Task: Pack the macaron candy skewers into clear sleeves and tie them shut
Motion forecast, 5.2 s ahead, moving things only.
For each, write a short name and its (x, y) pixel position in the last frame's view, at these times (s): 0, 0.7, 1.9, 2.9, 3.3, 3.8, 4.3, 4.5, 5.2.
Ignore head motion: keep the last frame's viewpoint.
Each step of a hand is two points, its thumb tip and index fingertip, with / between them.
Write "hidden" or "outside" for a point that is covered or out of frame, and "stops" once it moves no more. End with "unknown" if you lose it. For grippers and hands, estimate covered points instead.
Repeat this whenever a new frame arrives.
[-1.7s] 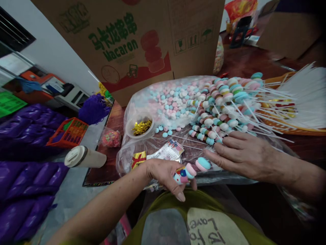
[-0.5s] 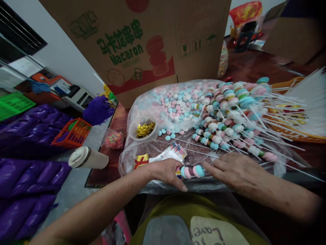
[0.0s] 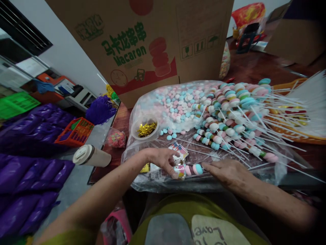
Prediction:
pastel macaron candy skewer with blue end: (187, 170) (184, 167) (180, 161) (178, 168) (174, 160) (174, 169) (177, 163) (177, 162) (178, 165)
clear sleeve with printed top: (180, 171) (175, 168) (180, 160) (178, 168) (174, 159) (175, 169) (173, 164) (174, 163) (178, 165)
left hand: (180, 184)/(183, 163) (177, 188)/(175, 176) (183, 180)/(186, 160) (186, 174)/(181, 166) (170, 166)/(166, 163) (175, 186)/(177, 169) (172, 167)/(166, 161) (179, 172)/(171, 159) (186, 176)/(186, 160)
right hand: (217, 169)/(203, 167) (219, 162)/(202, 160) (204, 162)/(200, 164) (187, 167)/(186, 170) (206, 160)/(204, 165) (209, 166)/(204, 171) (211, 165)/(206, 167) (209, 165)/(205, 169) (200, 162)/(201, 170)

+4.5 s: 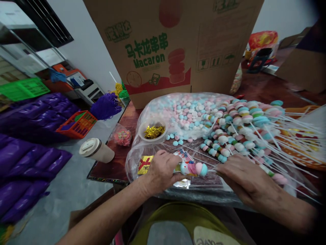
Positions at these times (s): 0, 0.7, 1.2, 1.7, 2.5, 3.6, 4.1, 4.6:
pastel macaron candy skewer with blue end: (187, 168) (187, 171) (192, 175) (182, 186) (188, 172) (186, 162) (180, 166) (182, 172)
clear sleeve with printed top: (184, 168) (187, 171) (192, 175) (181, 187) (187, 174) (188, 160) (181, 165) (183, 171)
left hand: (189, 178)/(181, 164) (197, 183)/(196, 168) (203, 187)/(202, 175) (198, 173)/(191, 175) (191, 185)/(194, 167) (184, 166)/(187, 165) (178, 162)/(182, 162) (183, 166)/(185, 174)
right hand: (222, 176)/(217, 179) (211, 171)/(211, 179) (204, 175)/(204, 180) (206, 174)/(200, 177) (207, 162)/(209, 168) (197, 160)/(188, 159) (192, 171)/(188, 169) (186, 176)/(186, 179)

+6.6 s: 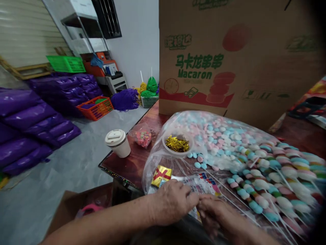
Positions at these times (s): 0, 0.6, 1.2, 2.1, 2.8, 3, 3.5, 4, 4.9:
pastel macaron candy skewer with blue end: (170, 197) (150, 184) (158, 189) (158, 193) (169, 179) (182, 191) (198, 215) (197, 240) (204, 180)
clear sleeve with printed top: (170, 198) (150, 186) (158, 191) (158, 194) (169, 180) (182, 193) (198, 216) (196, 243) (205, 178)
gold twist tie: hidden hidden hidden hidden (180, 155) (183, 168) (204, 192) (206, 205) (204, 203)
left hand: (189, 205)/(192, 202) (156, 165)/(156, 167) (163, 168)/(162, 172) (161, 172)/(161, 174) (174, 161)/(173, 160) (188, 172)/(186, 171) (203, 190)/(199, 193) (207, 207)/(204, 204) (209, 200)/(213, 210)
right hand: (199, 206)/(204, 217) (173, 139)/(174, 137) (172, 142)/(172, 141) (171, 136)/(171, 134) (182, 156)/(184, 162) (191, 178)/(184, 173) (210, 194)/(215, 175) (206, 211)/(210, 225) (198, 206)/(200, 218)

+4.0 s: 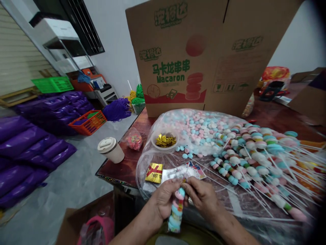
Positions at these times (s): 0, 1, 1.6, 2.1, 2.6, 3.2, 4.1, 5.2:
pastel macaron candy skewer with blue end: (177, 210) (181, 163) hidden hidden hidden hidden hidden hidden
clear sleeve with printed top: (176, 212) (181, 162) hidden hidden hidden hidden hidden hidden
clear sleeve with printed top: hidden hidden hidden hidden hidden hidden (181, 169) (200, 194)
left hand: (183, 183)/(183, 183) (184, 177)/(189, 185) (194, 176)/(191, 173) (188, 172)/(186, 171) (185, 169)/(184, 169) (184, 170)/(184, 172) (180, 177)/(178, 176) (201, 202)/(194, 198)
right hand: (183, 187)/(188, 197) (178, 185)/(180, 194) unknown

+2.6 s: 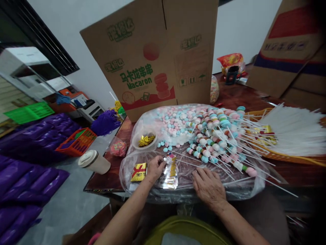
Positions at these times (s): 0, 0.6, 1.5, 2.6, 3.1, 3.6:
clear sleeve with printed top: hidden hidden (157, 162) (171, 178) (181, 172) (167, 170)
left hand: (165, 162)/(164, 161) (163, 162)/(164, 164) (157, 169)/(156, 169) (170, 184)/(166, 183) (180, 176)/(175, 184) (165, 169)/(166, 175)
right hand: (195, 178)/(193, 173) (193, 178)/(192, 173) (158, 161)/(160, 167) (172, 179)/(174, 182) (185, 171)/(192, 179) (200, 160)/(199, 164)

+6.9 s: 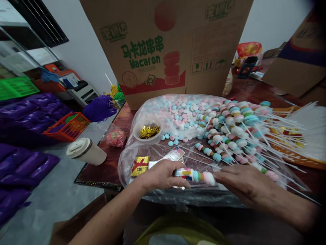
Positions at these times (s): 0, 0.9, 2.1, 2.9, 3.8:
clear sleeve with printed top: (182, 174) (179, 176) (172, 175) (175, 180) (185, 173)
pastel macaron candy skewer with white end: (195, 176) (190, 176) (186, 177) (184, 179) (186, 174)
left hand: (190, 189)/(183, 179) (183, 194)/(177, 177) (177, 192)/(169, 179) (178, 200)/(178, 192) (189, 182)/(184, 177)

